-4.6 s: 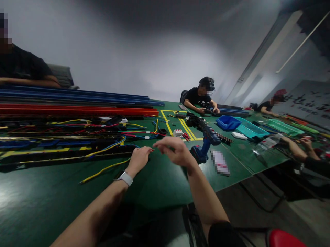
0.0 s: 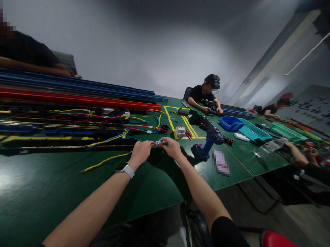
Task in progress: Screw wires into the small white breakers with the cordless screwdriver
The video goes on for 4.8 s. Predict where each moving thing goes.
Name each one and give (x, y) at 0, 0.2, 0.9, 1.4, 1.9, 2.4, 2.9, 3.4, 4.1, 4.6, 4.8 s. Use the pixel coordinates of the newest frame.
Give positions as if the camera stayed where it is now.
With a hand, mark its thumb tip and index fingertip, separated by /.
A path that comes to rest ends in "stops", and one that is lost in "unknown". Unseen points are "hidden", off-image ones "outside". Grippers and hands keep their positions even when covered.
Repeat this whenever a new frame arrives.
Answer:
blue cordless screwdriver: (208, 143) (208, 143) (210, 143) (209, 143) (197, 153) (187, 172) (183, 174) stops
right hand: (161, 145)/(160, 139) (159, 145)/(159, 139) (204, 149)/(208, 145) (208, 141)/(210, 136) (193, 146)/(192, 147) (179, 167)/(179, 167) (172, 169)/(172, 165) (171, 172)/(173, 169) stops

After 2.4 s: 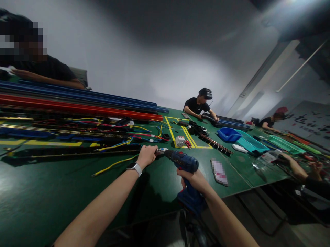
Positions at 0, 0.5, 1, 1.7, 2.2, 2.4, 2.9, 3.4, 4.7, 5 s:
right hand: (178, 171)/(179, 172) (173, 173)/(172, 170) (172, 176)/(173, 174) (173, 174)/(174, 174) stops

